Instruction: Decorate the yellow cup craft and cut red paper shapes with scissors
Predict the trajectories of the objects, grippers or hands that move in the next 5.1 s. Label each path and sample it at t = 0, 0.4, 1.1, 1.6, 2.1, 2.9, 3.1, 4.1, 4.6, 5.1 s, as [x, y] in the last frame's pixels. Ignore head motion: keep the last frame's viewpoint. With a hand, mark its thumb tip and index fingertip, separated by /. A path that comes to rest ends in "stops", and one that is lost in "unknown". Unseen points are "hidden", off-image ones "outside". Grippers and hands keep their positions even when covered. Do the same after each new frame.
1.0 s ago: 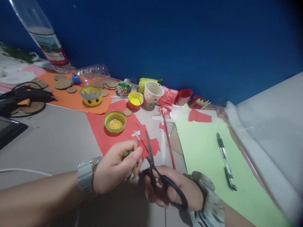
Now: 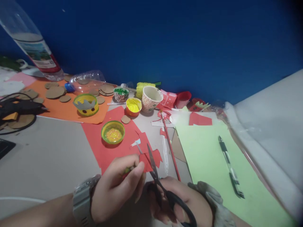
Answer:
left hand: [144, 161]/[139, 191] [145, 159]/[139, 191] [148, 159]/[136, 183] [146, 159]/[136, 181] [144, 158]/[136, 182] [144, 161]/[135, 185] [144, 161]/[135, 185] [145, 160]/[137, 186] stops
right hand: [175, 217]/[158, 215] [179, 218]/[161, 212] [174, 212]/[156, 212] [173, 210]/[157, 211] [177, 219]/[155, 215] [173, 220]/[155, 214] [168, 216]/[154, 214] [174, 215]/[156, 213] [174, 214]/[156, 213] [172, 211]/[156, 210]

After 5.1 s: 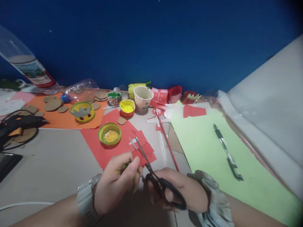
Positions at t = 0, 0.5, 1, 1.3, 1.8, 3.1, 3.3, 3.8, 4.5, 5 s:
left hand: [141, 156]/[136, 179] [141, 156]/[134, 178] [141, 156]/[137, 181] [142, 157]/[137, 183] [140, 159]/[136, 185] [142, 159]/[138, 185] [140, 158]/[137, 184] stops
right hand: [163, 195]/[155, 200] [163, 194]/[154, 200] [170, 196]/[153, 201] [168, 200]/[153, 202] [165, 200]/[154, 203] [165, 198]/[154, 200] [164, 199]/[155, 201] [165, 201]/[156, 202] [164, 198]/[155, 201] [163, 197]/[155, 200]

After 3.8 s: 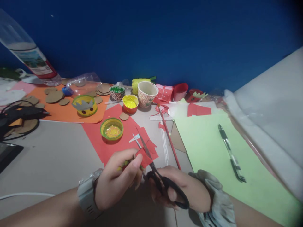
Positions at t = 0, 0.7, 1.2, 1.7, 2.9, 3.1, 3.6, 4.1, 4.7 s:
right hand: [169, 200]/[157, 199] [168, 197]/[156, 198] [166, 196]/[156, 198] [165, 194]/[156, 198] [167, 200]/[158, 200] [166, 198]/[157, 199] stops

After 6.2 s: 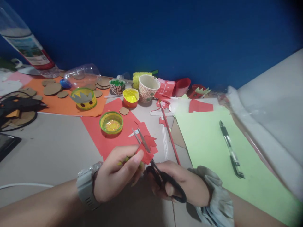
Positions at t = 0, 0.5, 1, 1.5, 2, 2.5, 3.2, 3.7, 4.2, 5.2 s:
small red paper piece: [145, 153] [145, 153] [138, 148] [140, 150] [141, 150] [140, 150] [141, 147] stops
left hand: [142, 150]/[135, 179] [143, 149]/[137, 178] [135, 144]/[132, 173] [139, 149]/[133, 174] [139, 148]/[134, 175] [138, 147]/[134, 174] [138, 147]/[134, 174] [138, 146]/[134, 171] stops
right hand: [165, 191]/[159, 192] [165, 191]/[158, 192] [171, 203]/[151, 200] [160, 209]/[155, 200] [169, 202]/[157, 200] [168, 201]/[157, 199] [167, 191]/[156, 196] [167, 197]/[158, 196] [167, 197]/[159, 198] [165, 193]/[159, 197]

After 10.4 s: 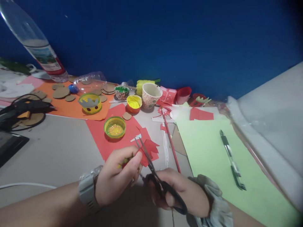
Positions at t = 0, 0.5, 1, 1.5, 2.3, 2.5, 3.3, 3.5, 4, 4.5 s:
left hand: [141, 152]/[134, 173] [143, 155]/[136, 175] stops
right hand: [165, 202]/[159, 202] [167, 203]/[155, 201] [166, 202]/[155, 200] [165, 196]/[155, 199] stops

